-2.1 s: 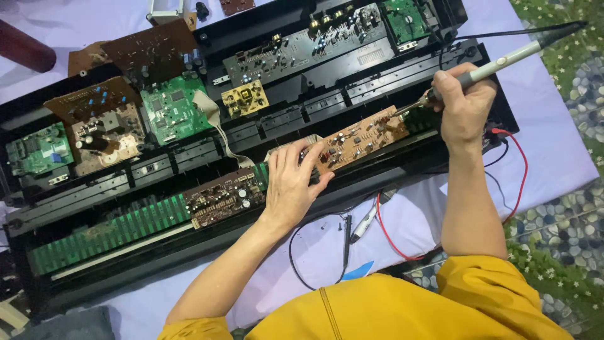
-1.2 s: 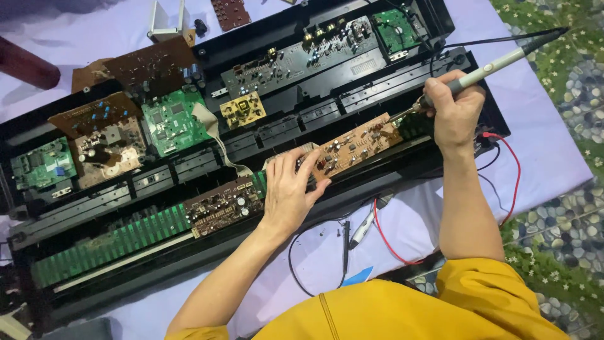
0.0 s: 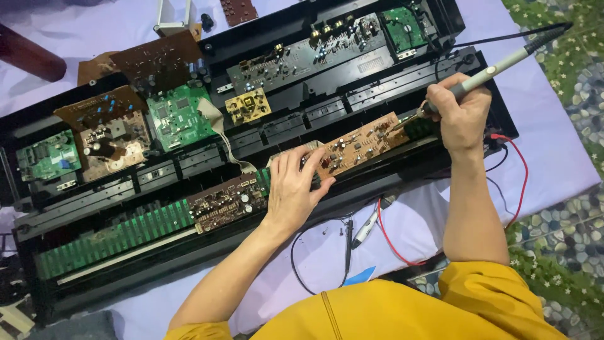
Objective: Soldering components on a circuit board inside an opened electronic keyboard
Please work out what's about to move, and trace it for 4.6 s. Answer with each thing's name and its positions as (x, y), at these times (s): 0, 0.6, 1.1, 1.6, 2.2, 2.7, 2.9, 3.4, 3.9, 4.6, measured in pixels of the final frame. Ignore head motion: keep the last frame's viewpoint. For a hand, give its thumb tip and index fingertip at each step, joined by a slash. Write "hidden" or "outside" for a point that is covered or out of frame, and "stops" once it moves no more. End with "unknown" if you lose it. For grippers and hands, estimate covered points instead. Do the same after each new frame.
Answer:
grey and white soldering iron: (479, 78) (474, 78) (478, 80) (484, 79) (465, 88) (473, 85) (474, 84) (460, 90) (457, 91) (444, 101)
right hand: (430, 85)/(429, 96) (426, 89)/(429, 98) (433, 88)/(434, 98) (439, 84)/(443, 96) (418, 95)/(420, 102) (426, 91)/(429, 102) (427, 92)/(429, 100) (407, 101)/(408, 110) (405, 102)/(407, 112) (395, 106)/(393, 106)

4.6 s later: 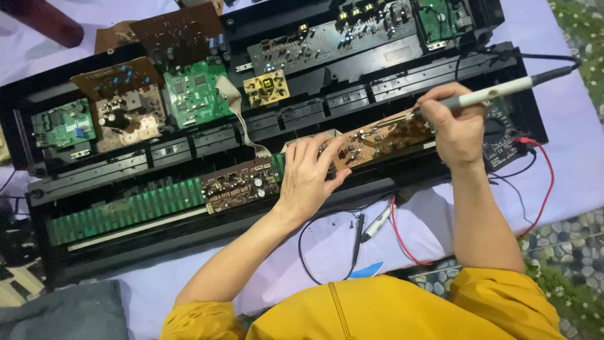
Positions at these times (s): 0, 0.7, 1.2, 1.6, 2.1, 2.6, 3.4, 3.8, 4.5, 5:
grey and white soldering iron: (476, 97) (457, 104) (465, 104) (477, 98) (443, 116) (442, 116) (435, 121) (446, 117) (422, 131) (418, 134)
long tan circuit board: (382, 139) (379, 142) (380, 141) (379, 143) (375, 146) (373, 146) (372, 146) (368, 149) stops
left hand: (348, 169)/(341, 137) (349, 168)/(341, 137) (349, 168)/(340, 137) (348, 170)/(338, 138) (351, 170)/(333, 136) (349, 168)/(333, 138) (350, 169)/(333, 138) (345, 171)/(327, 141) (332, 186)/(314, 147) (326, 181)/(315, 149)
right hand: (422, 99)/(420, 99) (407, 110)/(407, 109) (418, 103)/(417, 104) (434, 98)/(434, 101) (397, 118)/(398, 118) (400, 117)/(398, 118) (390, 126)/(390, 125) (408, 118)/(407, 119) (378, 138)/(382, 126) (371, 142)/(376, 130)

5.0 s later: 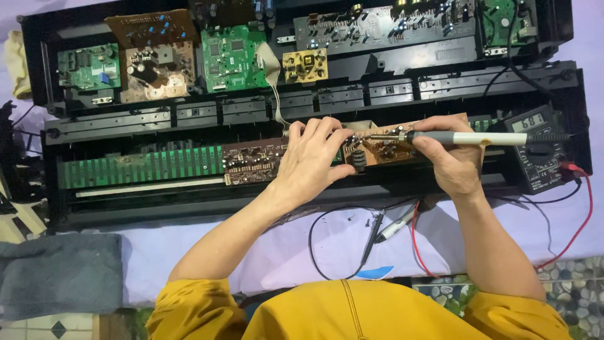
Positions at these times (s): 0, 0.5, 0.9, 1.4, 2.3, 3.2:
grey and white soldering iron: (462, 139) (469, 138) (462, 141) (461, 142) (515, 118) (501, 120)
long tan circuit board: (404, 144) (404, 143) (403, 143) (404, 144) (414, 140) (391, 149)
left hand: (352, 172)/(348, 136) (349, 171)/(348, 135) (349, 173)/(349, 136) (348, 170)/(350, 136) (370, 174)/(366, 132) (336, 185)/(331, 136)
right hand: (409, 139)/(416, 127) (418, 136)/(423, 126) (413, 140)/(418, 128) (407, 142)/(414, 131) (471, 108)/(468, 112) (475, 107)/(475, 113)

